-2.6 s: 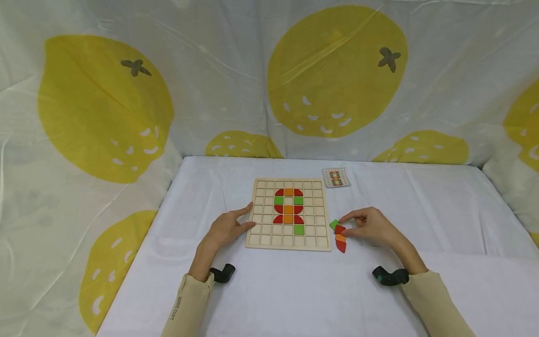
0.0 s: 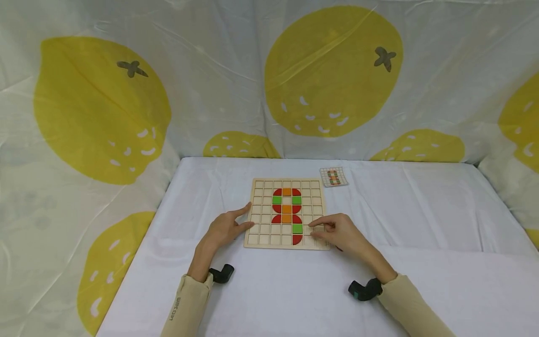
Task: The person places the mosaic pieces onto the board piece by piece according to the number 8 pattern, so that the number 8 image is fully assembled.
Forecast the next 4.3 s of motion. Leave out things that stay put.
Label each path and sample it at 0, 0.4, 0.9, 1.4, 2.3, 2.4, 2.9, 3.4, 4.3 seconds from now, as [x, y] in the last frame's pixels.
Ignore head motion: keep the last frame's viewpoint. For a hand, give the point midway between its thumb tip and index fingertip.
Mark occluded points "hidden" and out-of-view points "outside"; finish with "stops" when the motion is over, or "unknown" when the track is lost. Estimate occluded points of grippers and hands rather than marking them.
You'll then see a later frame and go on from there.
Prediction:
orange square mosaic tile: [339, 236] [339, 236] [339, 236] [341, 230] [337, 227] [331, 227] [293, 238] [287, 239] [286, 238]
right hand: [304, 233] [327, 227] [334, 232] [340, 229] [336, 231] [330, 230] [292, 241] [283, 242] [281, 240]

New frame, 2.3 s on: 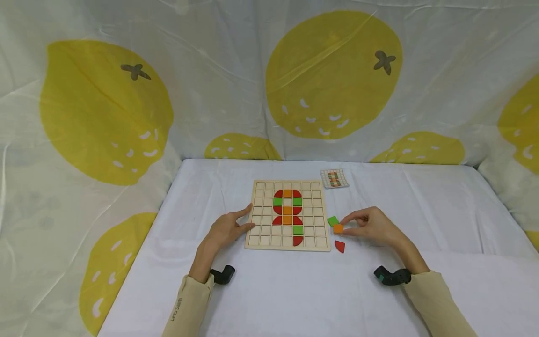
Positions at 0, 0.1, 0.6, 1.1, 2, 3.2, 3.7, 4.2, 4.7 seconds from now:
orange square mosaic tile: [338, 228] [332, 228] [294, 240] [288, 241] stops
right hand: [337, 232] [331, 232] [293, 243] [284, 243] [282, 241] [311, 226] [333, 224] stops

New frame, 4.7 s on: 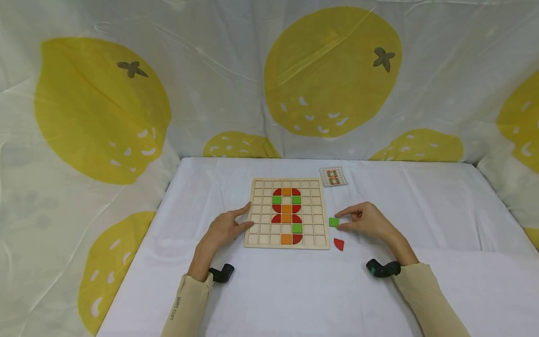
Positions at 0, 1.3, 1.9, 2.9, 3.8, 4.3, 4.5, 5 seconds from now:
green square mosaic tile: [334, 222] [285, 227] [278, 228] stops
red quarter-circle mosaic tile: [339, 244] [339, 244] [339, 244] hidden [339, 243] [337, 240] [338, 240] [317, 239]
right hand: [332, 225] [281, 229] [275, 230] [284, 228] [334, 246] [335, 244] [335, 243] [313, 242]

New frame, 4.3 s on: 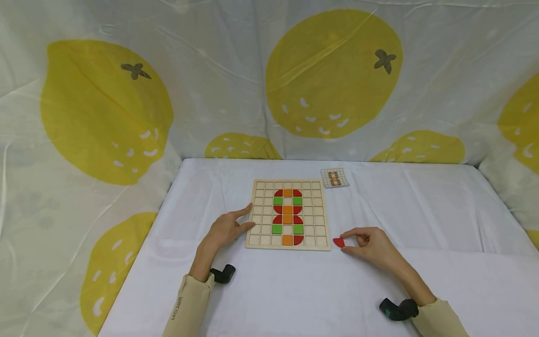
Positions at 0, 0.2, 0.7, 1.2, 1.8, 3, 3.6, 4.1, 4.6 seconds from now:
red quarter-circle mosaic tile: [339, 242] [339, 241] [318, 239] [286, 239] [279, 240] stops
right hand: [336, 245] [336, 244] [314, 243] [282, 243] [275, 242] [274, 242] [274, 241] [273, 241] [308, 219]

